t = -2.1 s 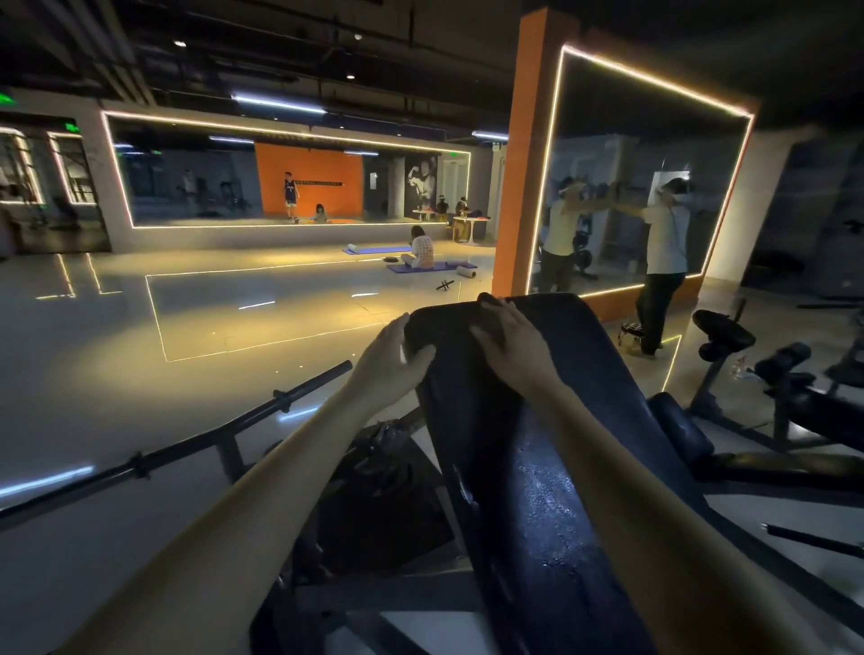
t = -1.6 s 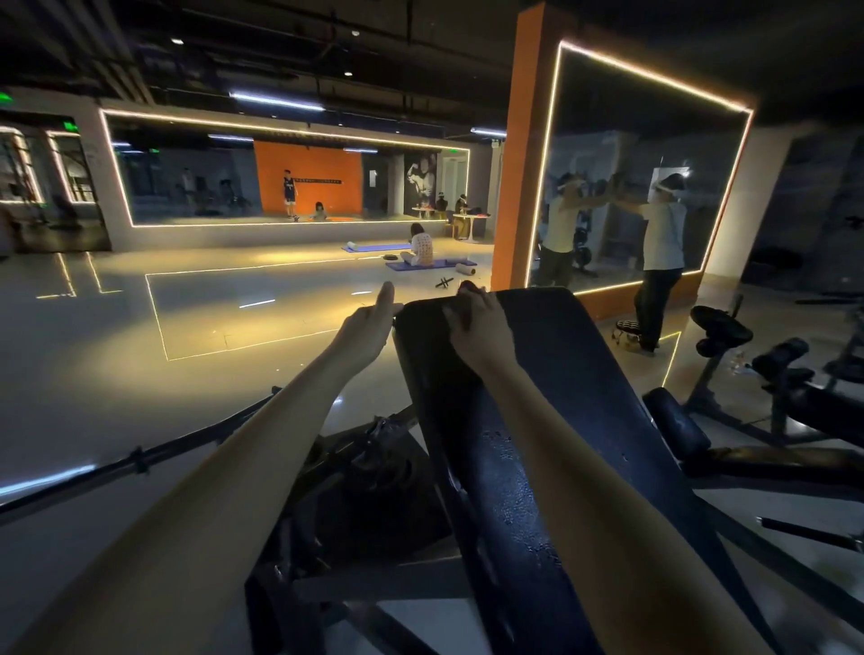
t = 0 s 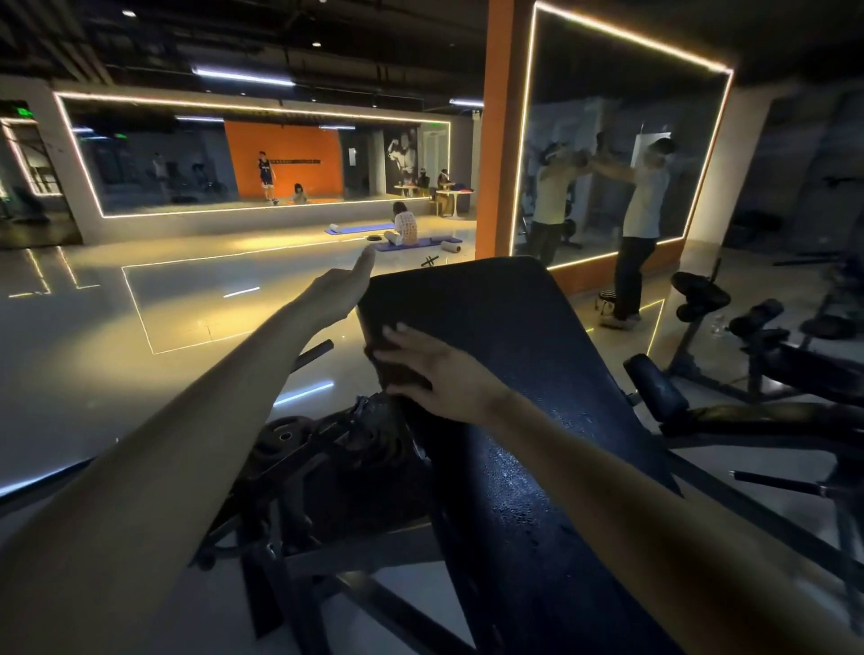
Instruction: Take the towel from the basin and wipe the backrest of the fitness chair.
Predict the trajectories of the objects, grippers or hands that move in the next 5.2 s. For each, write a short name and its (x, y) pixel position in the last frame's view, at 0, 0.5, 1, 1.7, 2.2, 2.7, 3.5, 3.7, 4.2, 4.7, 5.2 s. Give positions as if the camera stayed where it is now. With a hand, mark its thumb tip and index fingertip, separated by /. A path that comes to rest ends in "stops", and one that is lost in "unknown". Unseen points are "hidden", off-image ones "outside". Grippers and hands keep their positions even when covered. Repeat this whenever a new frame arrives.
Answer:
dark brown towel: (397, 370) (421, 397) (418, 295) (429, 354) (385, 401) (397, 445) (410, 455) (438, 529) (456, 524) (431, 476) (423, 450)
right hand: (391, 383)/(381, 347) (413, 416)/(400, 374) (410, 309)/(411, 277) (417, 361)/(413, 325) (372, 413)/(366, 388) (395, 466)/(380, 438) (402, 471)/(389, 442) (445, 530)/(414, 508) (471, 526)/(434, 508) (448, 486)/(419, 473) (446, 456)/(417, 447)

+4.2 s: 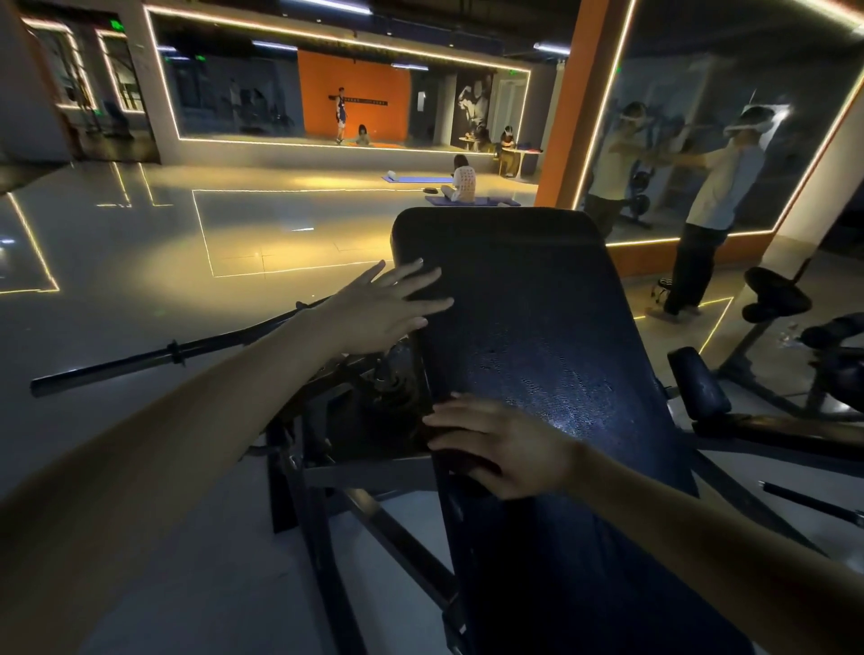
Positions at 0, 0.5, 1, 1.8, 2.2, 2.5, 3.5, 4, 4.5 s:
dark brown towel: (452, 454) (436, 407) (432, 381) (426, 361) (430, 376) (434, 360) (425, 386) (423, 359) (424, 356)
left hand: (422, 317)/(450, 297) (415, 308)/(446, 295) (394, 300)/(447, 292) (441, 361)/(417, 326) (403, 371)/(416, 343) (449, 378)/(429, 361) (421, 396)/(418, 373) (418, 363)/(414, 339) (418, 362)/(413, 337)
right hand: (466, 459)/(434, 436) (451, 419)/(425, 402) (453, 390)/(427, 378) (436, 380)/(431, 324) (476, 344)/(487, 295) (485, 338)/(509, 298) stops

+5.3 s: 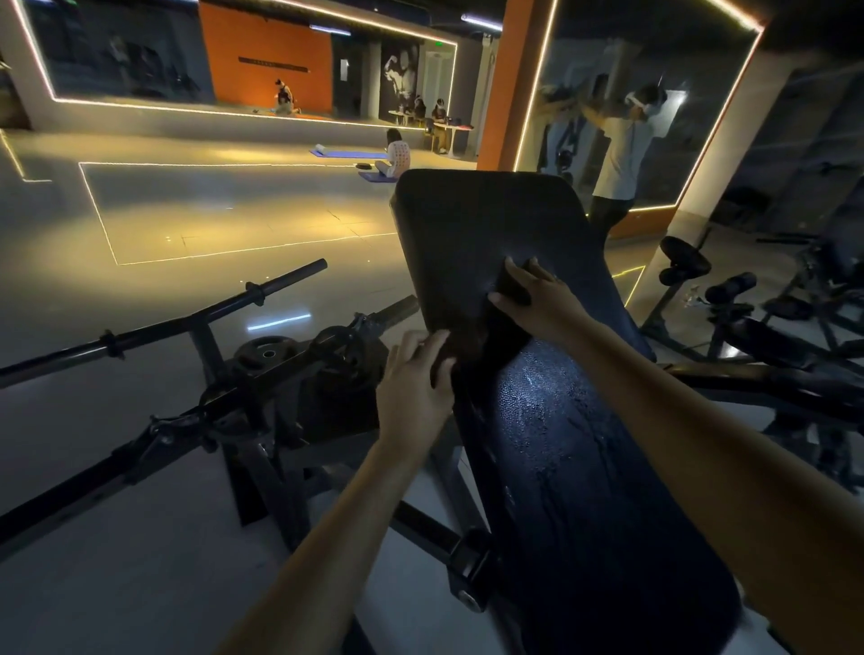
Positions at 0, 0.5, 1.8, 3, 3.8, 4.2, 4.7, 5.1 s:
dark brown towel: (459, 347) (445, 325) (475, 383) (523, 476) (537, 483) (566, 603) (555, 563) (524, 449)
left hand: (448, 359)/(444, 333) (440, 330)/(433, 304) (469, 395)/(466, 365) (499, 491)/(511, 462) (518, 494)/(518, 466) (552, 619)/(559, 584) (538, 589)/(549, 554) (501, 465)/(507, 439)
right hand: (491, 295)/(509, 257) (491, 293)/(508, 255) (497, 347)/(507, 299) (501, 363)/(509, 312) (531, 415)/(554, 348) (546, 423)/(569, 366) (558, 446)/(567, 383) (564, 467)/(567, 404)

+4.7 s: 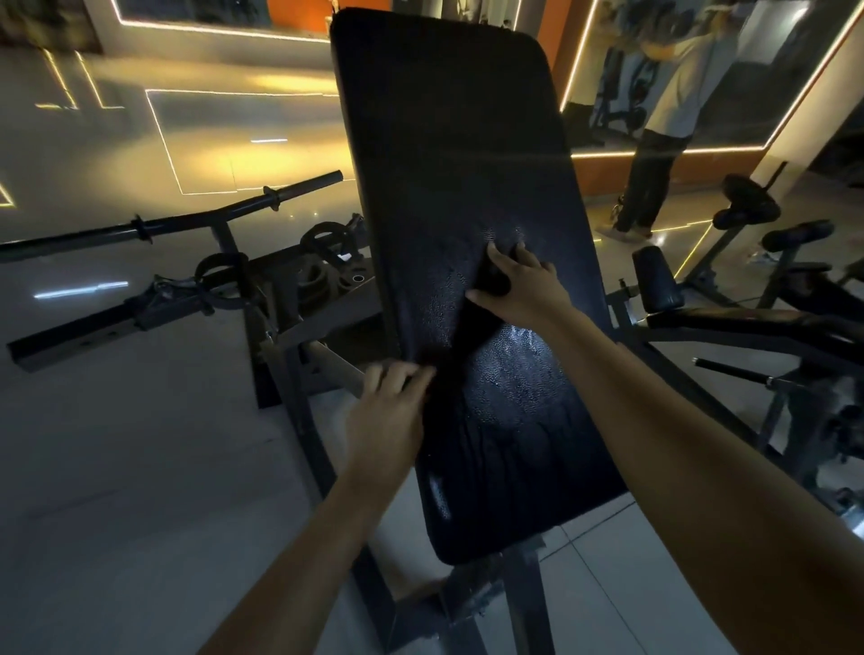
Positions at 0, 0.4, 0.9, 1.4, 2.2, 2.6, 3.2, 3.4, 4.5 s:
dark brown towel: (435, 381) (422, 282) (438, 402) (449, 434) (446, 393) (469, 536) (480, 539) (486, 562) (469, 402)
left hand: (417, 401)/(429, 371) (398, 294)/(406, 270) (406, 416)/(434, 387) (425, 449)/(445, 419) (422, 402)/(435, 379) (440, 550)/(466, 523) (452, 543)/(476, 520) (446, 561)/(475, 547) (460, 416)/(446, 391)
right hand: (467, 293)/(491, 241) (469, 312)/(486, 259) (472, 310)/(485, 264) (475, 325)/(486, 277) (474, 346)/(481, 296) (474, 348)/(482, 297) (477, 353)/(484, 302) (478, 353)/(484, 303) (461, 392)/(452, 380)

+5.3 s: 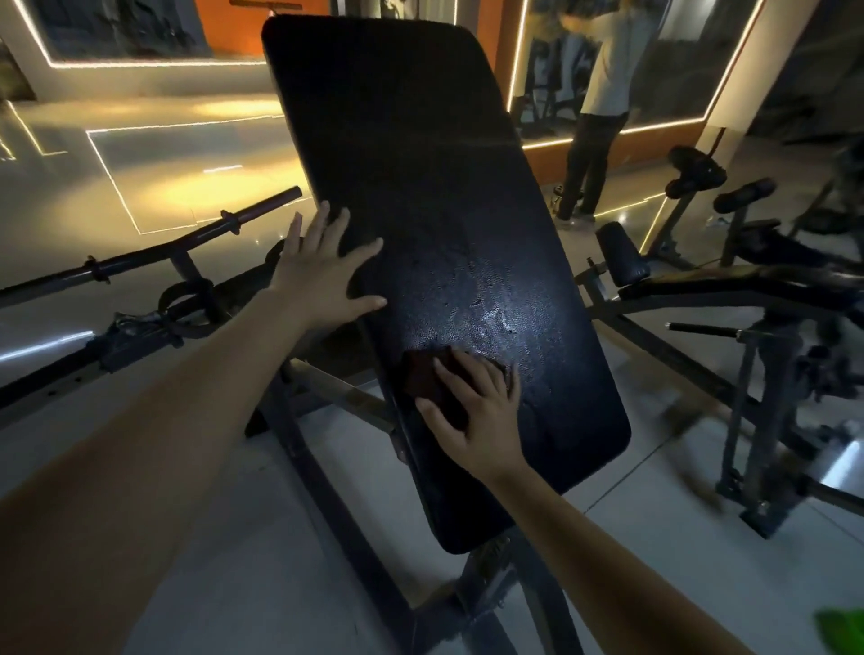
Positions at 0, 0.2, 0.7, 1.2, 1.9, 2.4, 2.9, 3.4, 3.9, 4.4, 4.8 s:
dark brown towel: (432, 382) (426, 364) (408, 377) (414, 473) (425, 528) (403, 463) (411, 490) (383, 376) (441, 517) (532, 375) (379, 449)
left hand: (385, 300)/(379, 233) (385, 299)/(383, 215) (383, 302)/(390, 229) (386, 300)/(392, 230) (385, 304)/(390, 235) (386, 304)/(393, 237) (385, 304)/(393, 239) (388, 301)/(396, 234) (386, 303)/(397, 239) (388, 302)/(401, 238) (389, 303)/(405, 240)
right hand: (428, 395)/(437, 364) (434, 377)/(436, 342) (390, 382)/(405, 351) (416, 481)/(400, 466) (437, 543)/(423, 534) (413, 473)/(403, 458) (418, 502)/(411, 492) (385, 386)/(388, 372) (438, 527)/(445, 518) (528, 381)/(541, 375) (387, 473)/(388, 455)

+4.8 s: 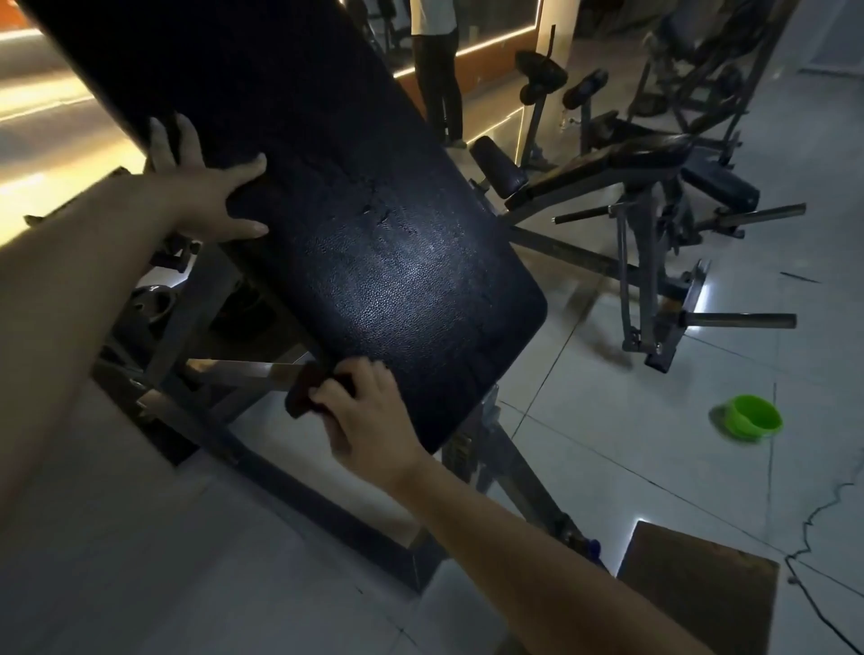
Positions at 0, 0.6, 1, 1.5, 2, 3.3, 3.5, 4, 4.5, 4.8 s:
dark brown towel: (311, 389) (347, 386) (451, 331) (410, 408) (519, 309) (414, 374) (460, 309) (378, 419) (455, 385) (400, 447)
left hand: (265, 232)/(259, 154) (267, 231)/(262, 156) (269, 232)/(264, 156) (272, 230)/(266, 155) (388, 305)/(377, 229) (390, 309)/(384, 235) (388, 306)/(389, 239) (386, 333)/(413, 298) (386, 377)/(415, 349) (386, 375)/(417, 349)
right hand: (328, 410)/(322, 390) (356, 390)/(361, 380) (451, 342)/(457, 331) (403, 411)/(411, 401) (520, 314)/(525, 306) (417, 385)/(425, 378) (460, 319)/(472, 308) (380, 429)/(389, 418) (452, 384)/(459, 381) (404, 460)/(409, 446)

